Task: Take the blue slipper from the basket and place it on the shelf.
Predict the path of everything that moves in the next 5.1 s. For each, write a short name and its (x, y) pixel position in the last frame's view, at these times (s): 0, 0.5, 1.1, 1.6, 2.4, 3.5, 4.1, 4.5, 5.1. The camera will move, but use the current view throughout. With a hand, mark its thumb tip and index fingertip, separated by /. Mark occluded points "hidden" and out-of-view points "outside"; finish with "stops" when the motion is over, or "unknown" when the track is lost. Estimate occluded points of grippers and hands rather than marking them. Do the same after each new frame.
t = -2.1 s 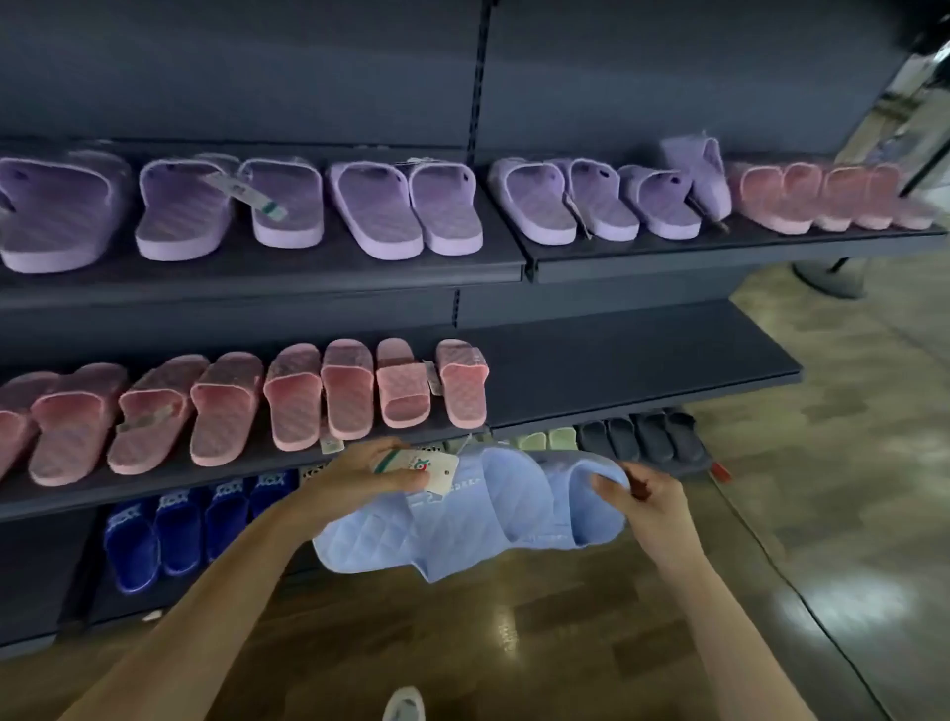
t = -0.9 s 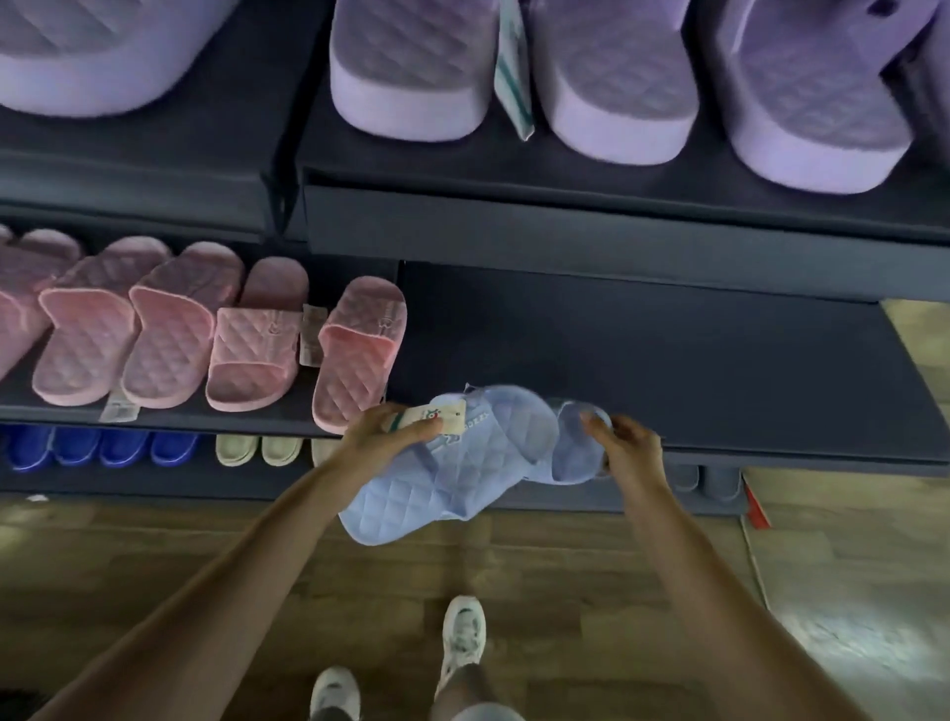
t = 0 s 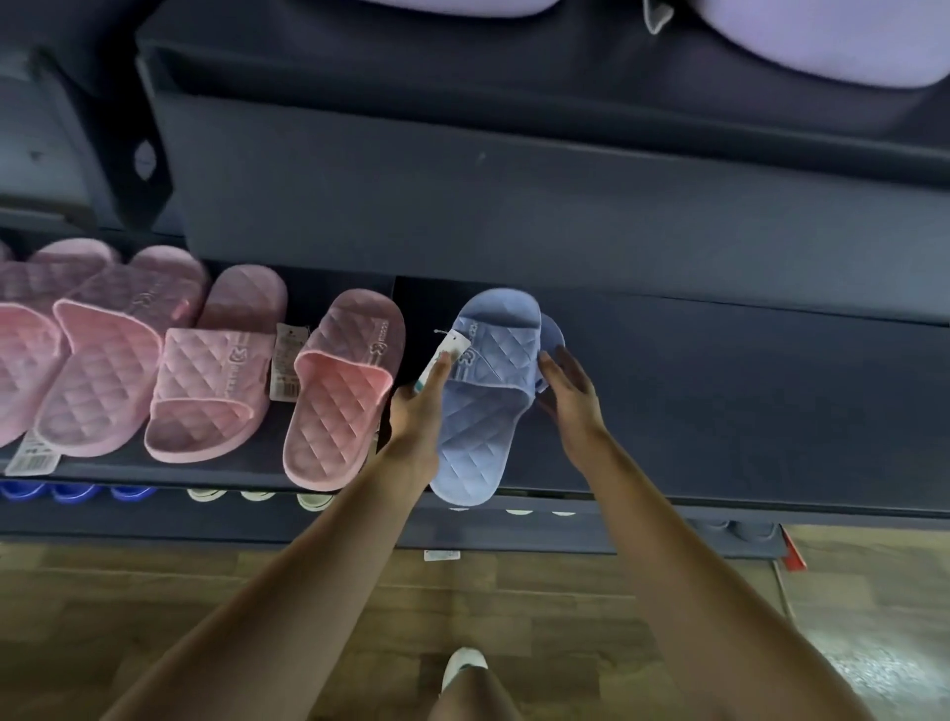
left hand: (446, 342)/(438, 371) (470, 407)/(437, 384) outside unknown
right hand: (528, 349)/(543, 344) (513, 421)/(535, 394) outside/(555, 574) unknown

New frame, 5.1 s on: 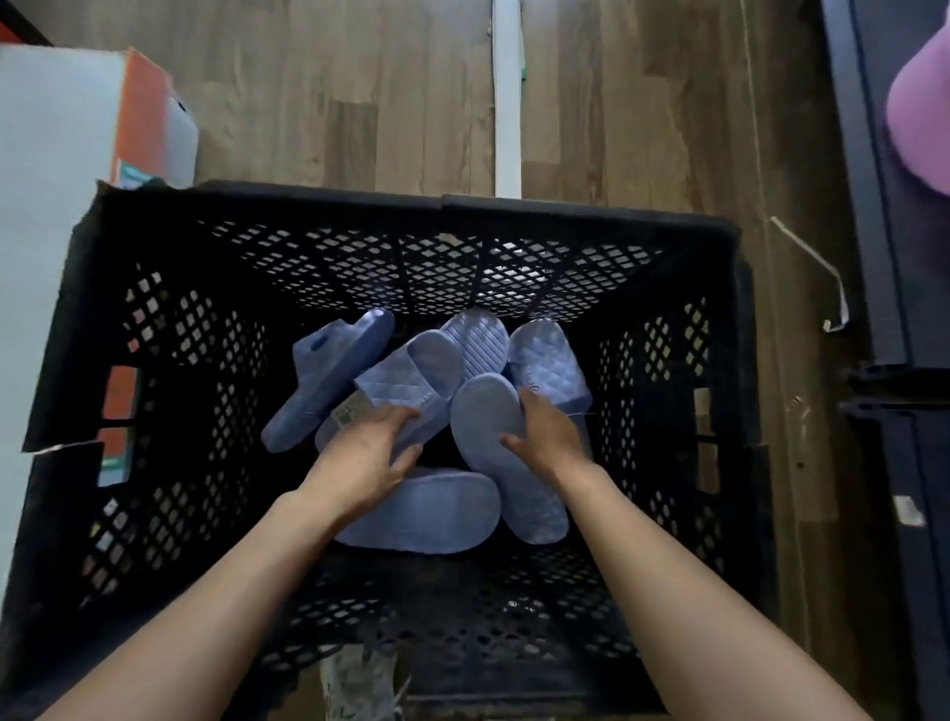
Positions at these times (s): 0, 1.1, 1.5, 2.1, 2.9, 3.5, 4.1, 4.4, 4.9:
light blue slipper with ribbed sole: (505, 455) (437, 461) (323, 437) (325, 438) hidden hidden hidden hidden hidden
light blue quilted slipper: (552, 387) (552, 387) (552, 387) (533, 431) hidden hidden hidden hidden hidden
left hand: (424, 437)/(421, 401) (452, 457)/(433, 397) (339, 412)/(328, 392) (330, 419)/(328, 395) unknown
right hand: (500, 431)/(518, 395) (514, 395)/(522, 360) (548, 419)/(582, 398) (520, 403)/(540, 408) unknown

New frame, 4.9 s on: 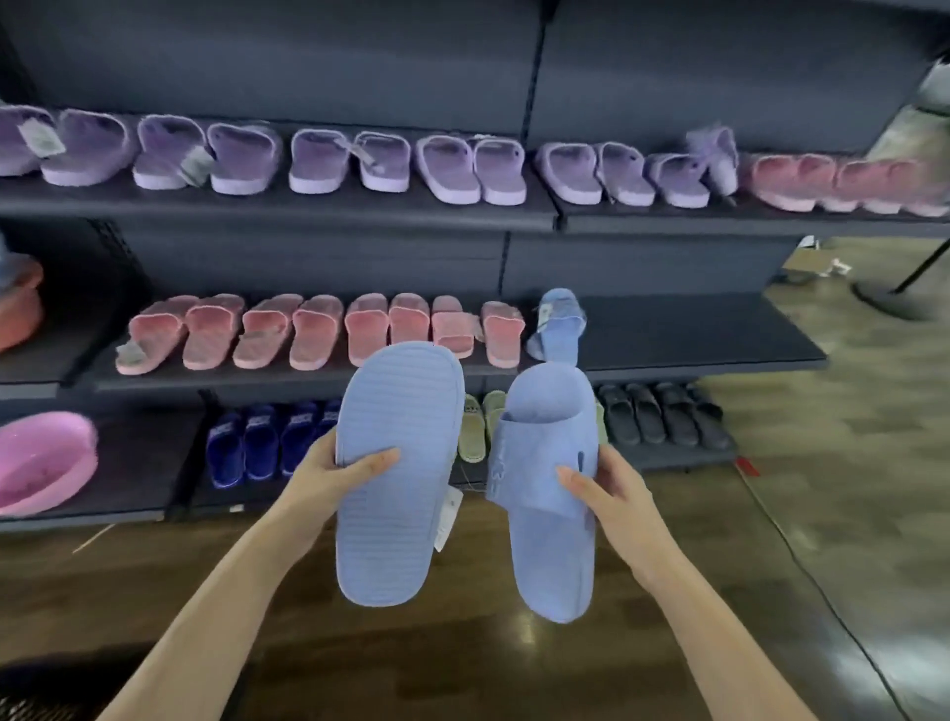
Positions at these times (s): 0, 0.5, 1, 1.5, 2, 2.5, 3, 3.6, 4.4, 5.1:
light blue slipper with ribbed sole: (396, 473) (537, 380) (610, 336) (676, 336) (642, 343) (610, 334) (617, 320) (615, 320) (615, 320) hidden
light blue quilted slipper: (548, 488) (651, 413) (698, 359) (742, 348) (691, 343) (655, 328) (654, 330) (652, 333) (652, 333) hidden
left hand: (401, 463)/(397, 430) (553, 366)/(539, 353) (633, 314)/(616, 319) (691, 312)/(662, 319) (642, 313)/(621, 330) (599, 310)/(594, 323) (613, 317)/(602, 317) (653, 308)/(636, 291) (493, 397)/(467, 363) (205, 580)/(142, 569)
right hand: (554, 467)/(556, 456) (660, 403)/(656, 403) (699, 348)/(705, 358) (741, 342)/(745, 345) (694, 326)/(696, 333) (660, 308)/(660, 314) (666, 324)/(667, 324) (735, 322)/(727, 311) (625, 353)/(613, 324) (348, 397)/(305, 374)

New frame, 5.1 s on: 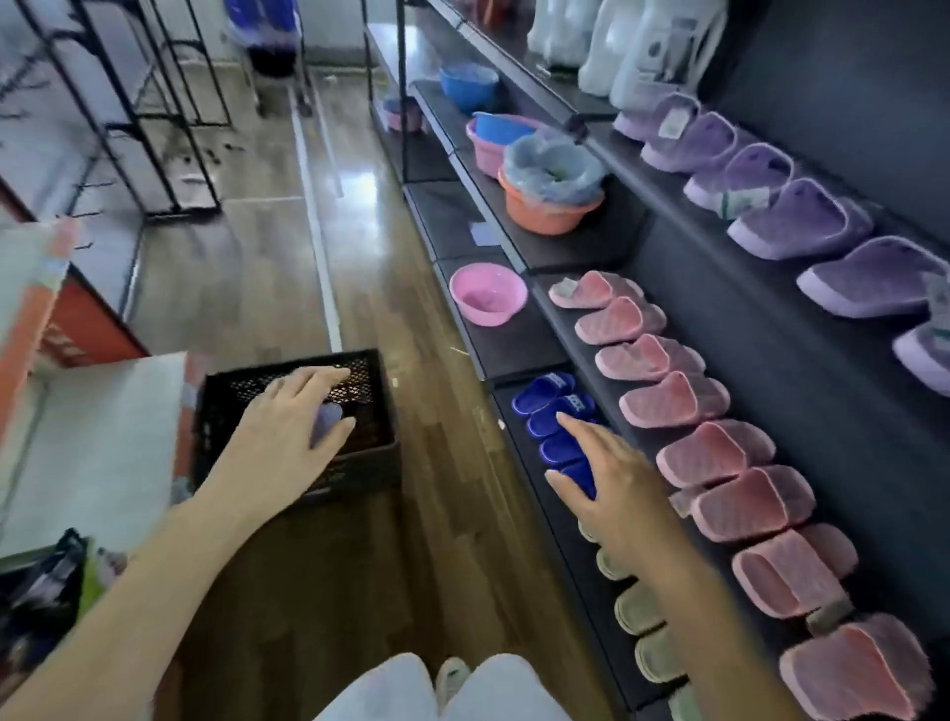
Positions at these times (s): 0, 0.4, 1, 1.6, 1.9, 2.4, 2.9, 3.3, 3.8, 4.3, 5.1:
light blue quilted slipper: hidden (297, 440) (297, 440) (297, 440) (297, 440) (297, 440) (301, 437) (280, 424) (261, 430) (256, 417) (234, 372)
light blue quilted slipper: hidden (308, 473) (308, 473) (308, 473) (308, 473) (308, 473) (308, 473) (308, 473) (308, 473) (303, 478) (296, 379)
left hand: (343, 425)/(344, 381) (237, 397)/(228, 359) (149, 292)/(144, 262) (213, 304)/(210, 297) (241, 346)/(238, 336) (296, 423)/(287, 415) (313, 442)/(298, 419) (294, 428)/(271, 406) (273, 436)/(243, 415) (263, 410)/(237, 408) (239, 365)/(217, 354)
right hand: (544, 466)/(556, 411) (420, 381)/(418, 340) (281, 294)/(285, 267) (302, 306)/(302, 286) (310, 341)/(311, 325) (322, 403)/(326, 390) (332, 418)/(335, 406) (332, 417)/(346, 409) (329, 421)/(345, 418) (323, 476)/(330, 469) (319, 385)/(317, 379)

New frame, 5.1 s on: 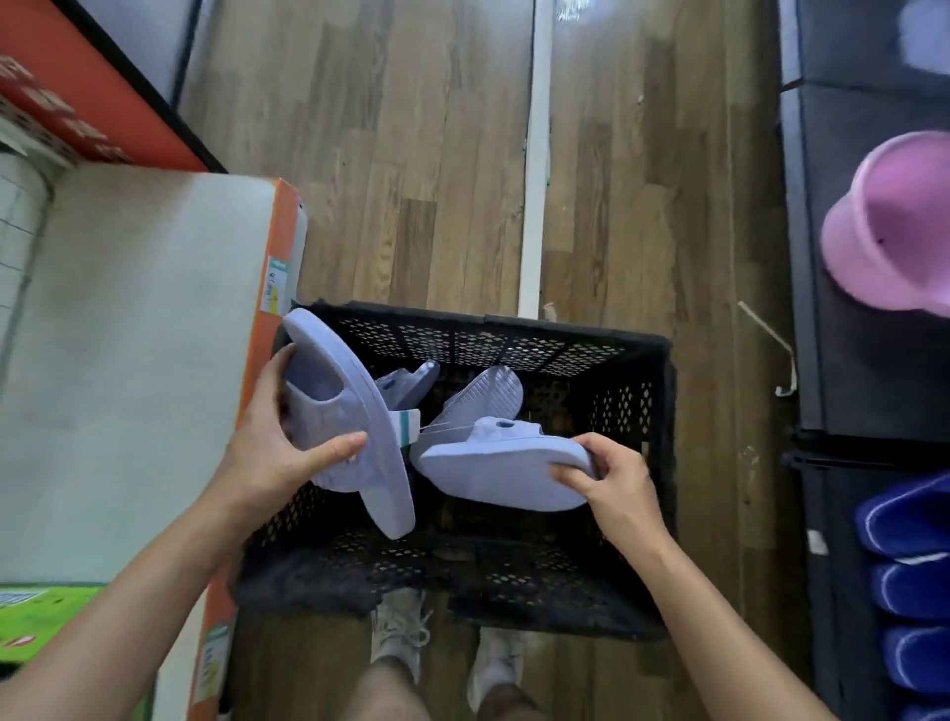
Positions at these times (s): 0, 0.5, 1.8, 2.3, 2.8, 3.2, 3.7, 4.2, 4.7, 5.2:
right hand: (547, 469)/(552, 461) outside unknown

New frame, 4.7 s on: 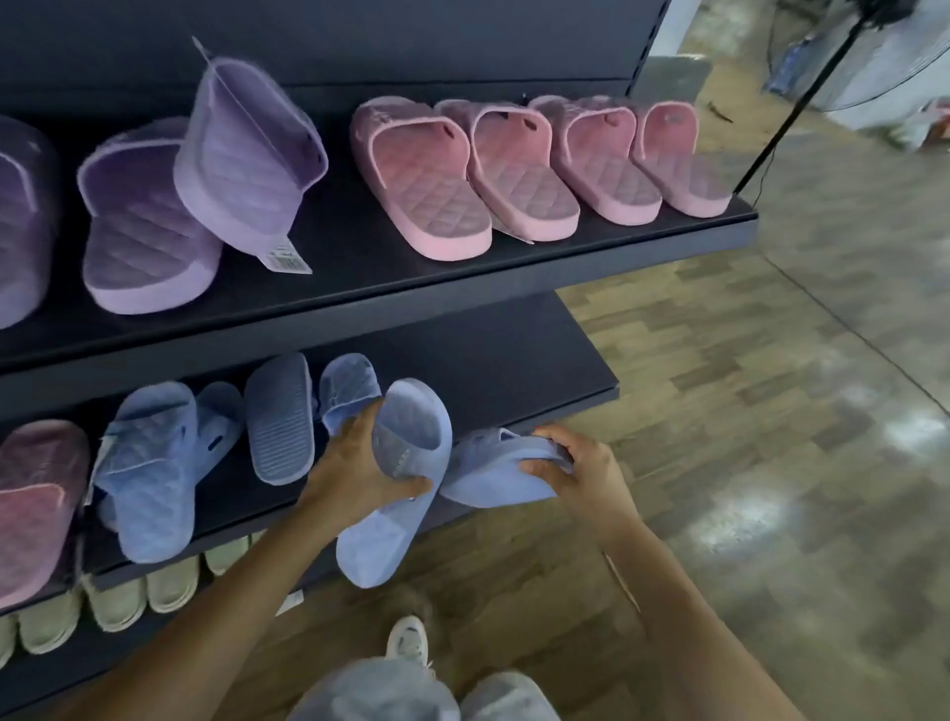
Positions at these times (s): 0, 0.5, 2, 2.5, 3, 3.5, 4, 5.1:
light blue quilted slipper: (396, 479) (417, 410) (413, 394) (411, 397) (411, 397) (411, 397) (411, 397) hidden
light blue quilted slipper: (502, 468) (486, 365) (457, 369) (457, 374) (457, 374) (457, 374) (457, 374) hidden
left hand: (432, 479)/(382, 391) (445, 382)/(384, 363) (430, 360)/(374, 345) (401, 375)/(379, 350) (370, 433)/(352, 395) (338, 626)/(294, 568) outside unknown
right hand: (523, 456)/(531, 451) (514, 380)/(507, 369) (471, 420)/(462, 395) (489, 400)/(487, 374) (513, 430)/(507, 396) (553, 539)/(532, 486) outside/(229, 714) unknown

